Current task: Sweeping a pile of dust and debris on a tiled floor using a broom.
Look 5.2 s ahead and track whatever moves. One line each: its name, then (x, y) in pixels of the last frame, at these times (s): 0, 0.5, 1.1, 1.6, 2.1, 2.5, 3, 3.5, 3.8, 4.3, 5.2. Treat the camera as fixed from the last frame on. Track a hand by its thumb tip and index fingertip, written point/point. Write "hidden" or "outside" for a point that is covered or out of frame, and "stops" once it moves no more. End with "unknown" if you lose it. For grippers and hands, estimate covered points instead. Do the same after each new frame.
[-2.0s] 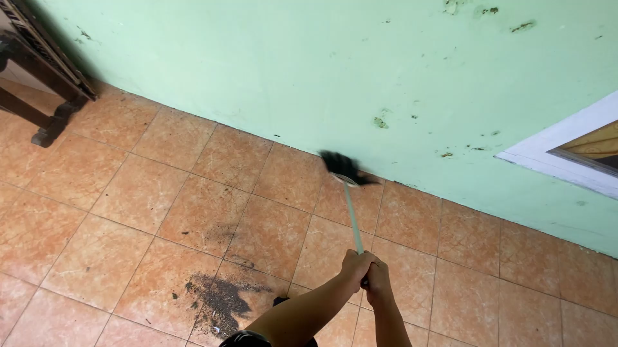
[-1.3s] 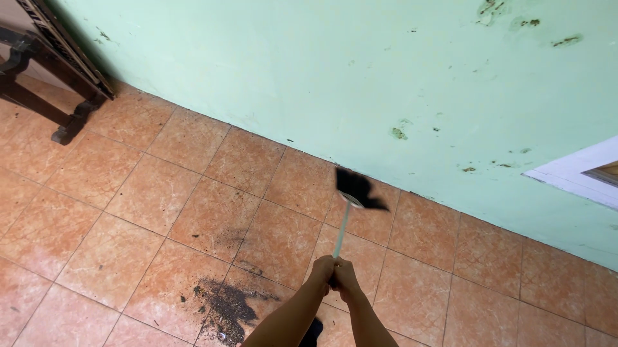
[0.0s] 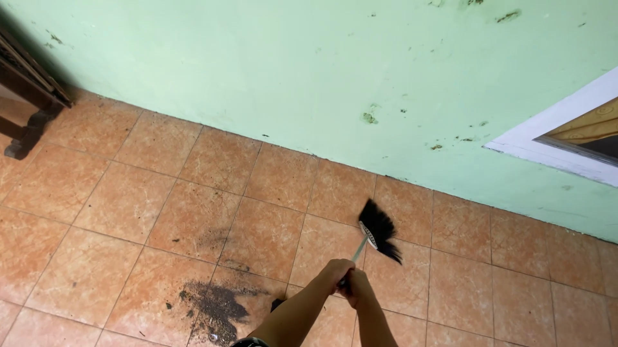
black-bristled broom: (368, 238) (343, 235) (260, 244) (282, 229) (370, 300) (359, 300) (286, 288) (212, 286) (217, 275) (342, 280) (288, 305)
left hand: (353, 264)/(352, 271) (314, 278)/(317, 282) (286, 293)/(282, 291) (331, 305)/(314, 290) (352, 322)/(352, 327) (331, 328)/(330, 331) (272, 337)/(274, 340) outside/(246, 343) outside/(282, 340) outside/(341, 338) outside
right hand: (345, 267)/(340, 271) (307, 285)/(306, 284) (276, 300)/(270, 301) (323, 310)/(316, 296) (345, 329)/(340, 332) (322, 337)/(319, 343) outside outside outside/(283, 338) outside outside

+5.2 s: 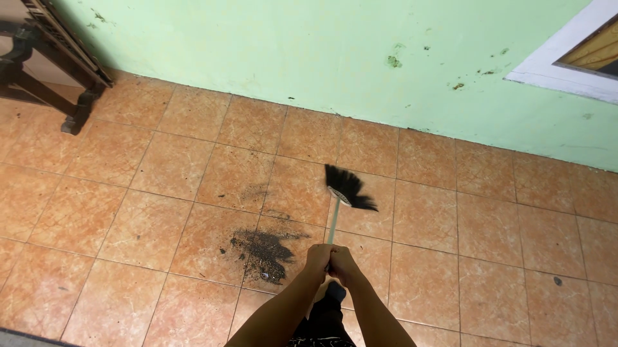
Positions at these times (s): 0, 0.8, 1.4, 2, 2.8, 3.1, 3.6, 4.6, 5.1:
black-bristled broom: (338, 202) (284, 170) (381, 246) (404, 246) (346, 238) (314, 233) (276, 204) (349, 277) (300, 249)
left hand: (335, 247)/(337, 249) (341, 251)/(323, 239) (365, 271)/(366, 276) (395, 280)/(392, 286) (341, 278)/(343, 286) (330, 281)/(331, 284) (347, 277)/(329, 270) (315, 300)/(316, 306) (279, 292)/(283, 299)
right hand: (325, 253)/(316, 252) (331, 256)/(325, 240) (360, 276)/(356, 282) (383, 282)/(379, 288) (338, 290)/(337, 298) (325, 286)/(322, 295) (338, 284)/(331, 268) (306, 308)/(303, 318) (271, 303)/(269, 309)

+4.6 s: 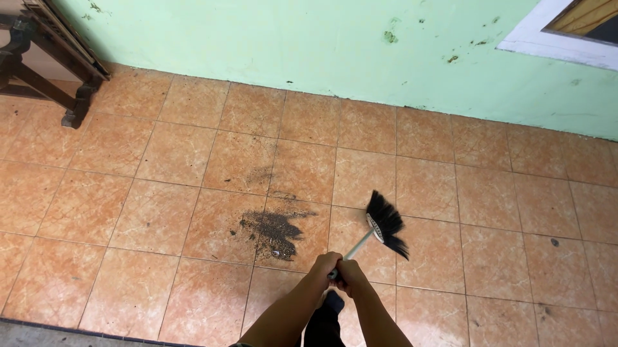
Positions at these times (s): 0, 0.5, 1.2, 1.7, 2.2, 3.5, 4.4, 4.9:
black-bristled broom: (373, 231) (326, 209) (251, 188) (350, 173) (389, 241) (300, 223) (284, 196) (317, 250)
left hand: (341, 255)/(342, 261) (308, 249)/(312, 256) (305, 245)/(291, 242) (358, 230)/(355, 227) (369, 273)/(365, 280) (290, 264)/(294, 269) (307, 269)/(300, 263) (294, 280)/(299, 287)
right hand: (334, 262)/(332, 270) (303, 258)/(301, 263) (297, 250)/(289, 242) (352, 234)/(347, 232) (361, 277)/(357, 280) (284, 274)/(283, 281) (299, 277)/(297, 266) (290, 289)/(286, 297)

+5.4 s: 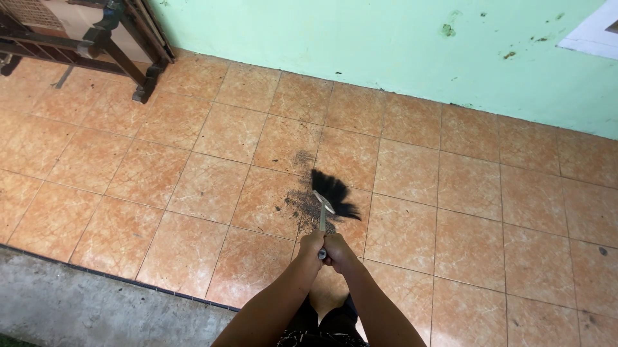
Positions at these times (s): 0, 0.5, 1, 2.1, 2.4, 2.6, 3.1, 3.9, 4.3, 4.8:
black-bristled broom: (323, 206) (307, 163) (376, 228) (315, 175) (371, 208) (380, 247) (376, 250) (332, 253) (282, 238) (304, 211)
pile of dark dust and debris: (308, 209) (311, 209) (311, 209) (311, 209) (311, 209) (311, 209) (311, 209) (311, 209) (304, 228) (291, 230)
left hand: (323, 231)/(327, 239) (347, 229)/(335, 223) (357, 238)/(358, 248) (351, 256)/(339, 244) (364, 272)/(367, 274) (359, 287)/(359, 299) (361, 299)/(363, 302) (294, 304)/(297, 312) (280, 294)/(284, 301) (327, 301)/(330, 298)
right hand: (320, 240)/(317, 247) (340, 235)/(334, 226) (351, 245)/(350, 252) (343, 264)/(344, 244) (358, 282)/(350, 274) (352, 297)/(348, 300) (353, 308)/(351, 302) (285, 314)/(284, 312) (270, 304)/(269, 301) (315, 312)/(313, 295)

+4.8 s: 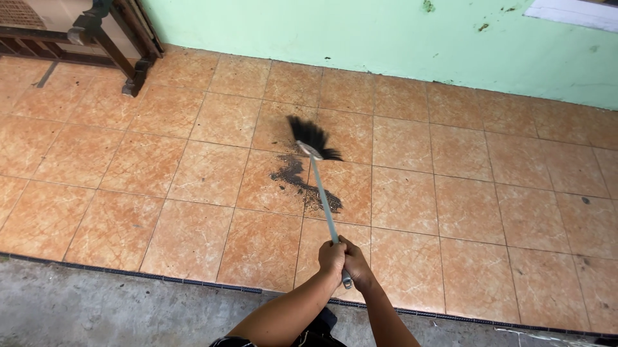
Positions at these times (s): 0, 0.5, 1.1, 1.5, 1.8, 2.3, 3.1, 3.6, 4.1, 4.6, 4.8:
black-bristled broom: (315, 166) (378, 220) (333, 210) (268, 187) (275, 162) (368, 208) (328, 208) (254, 189) (325, 227) (284, 244) (255, 212)
pile of dark dust and debris: (304, 185) (304, 185) (304, 185) (279, 188) (269, 179) (269, 179) (269, 179) (260, 169) (257, 173) stops
left hand: (343, 245)/(345, 244) (356, 250)/(358, 257) (302, 241)/(305, 247) (299, 237)/(303, 238) (330, 239)/(320, 232) (355, 220)/(358, 227) (322, 191)/(321, 204) (359, 188)/(344, 205) (363, 180)/(356, 197) (303, 184)/(289, 208) (310, 185)/(302, 207)
right hand: (334, 252)/(330, 240) (349, 258)/(346, 264) (294, 252)/(293, 259) (289, 245)/(283, 242) (322, 249)/(319, 232) (350, 226)/(347, 236) (314, 218)/(313, 214) (295, 191)/(298, 183) (330, 196)/(338, 186) (279, 209)/(286, 201) (292, 188)/(281, 190)

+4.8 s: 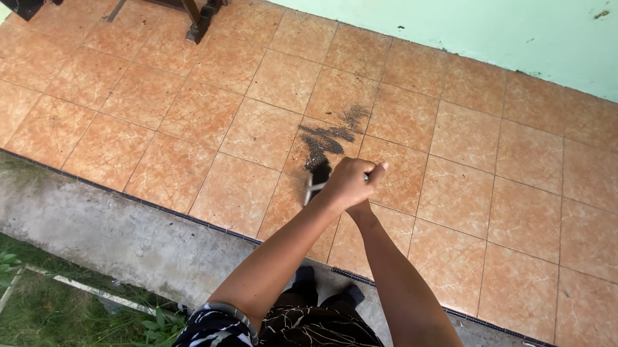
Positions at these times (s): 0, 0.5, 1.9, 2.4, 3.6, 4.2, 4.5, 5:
black-bristled broom: (318, 186) (400, 181) (370, 218) (347, 199) (387, 204) (280, 166) (329, 165) (429, 198)
left hand: (387, 168)/(373, 190) (432, 179)/(404, 180) (368, 149)/(369, 173) (326, 170)/(326, 190) (367, 169)/(365, 191) (365, 159)/(354, 174) (408, 172)/(393, 189) (425, 197)/(406, 206)
right hand: (356, 166)/(344, 167) (414, 164)/(389, 168) (356, 181)/(362, 182) (320, 199)/(325, 197) (355, 198)/(360, 199) (341, 166)/(331, 171) (358, 178)/(360, 180) (390, 202)/(396, 200)

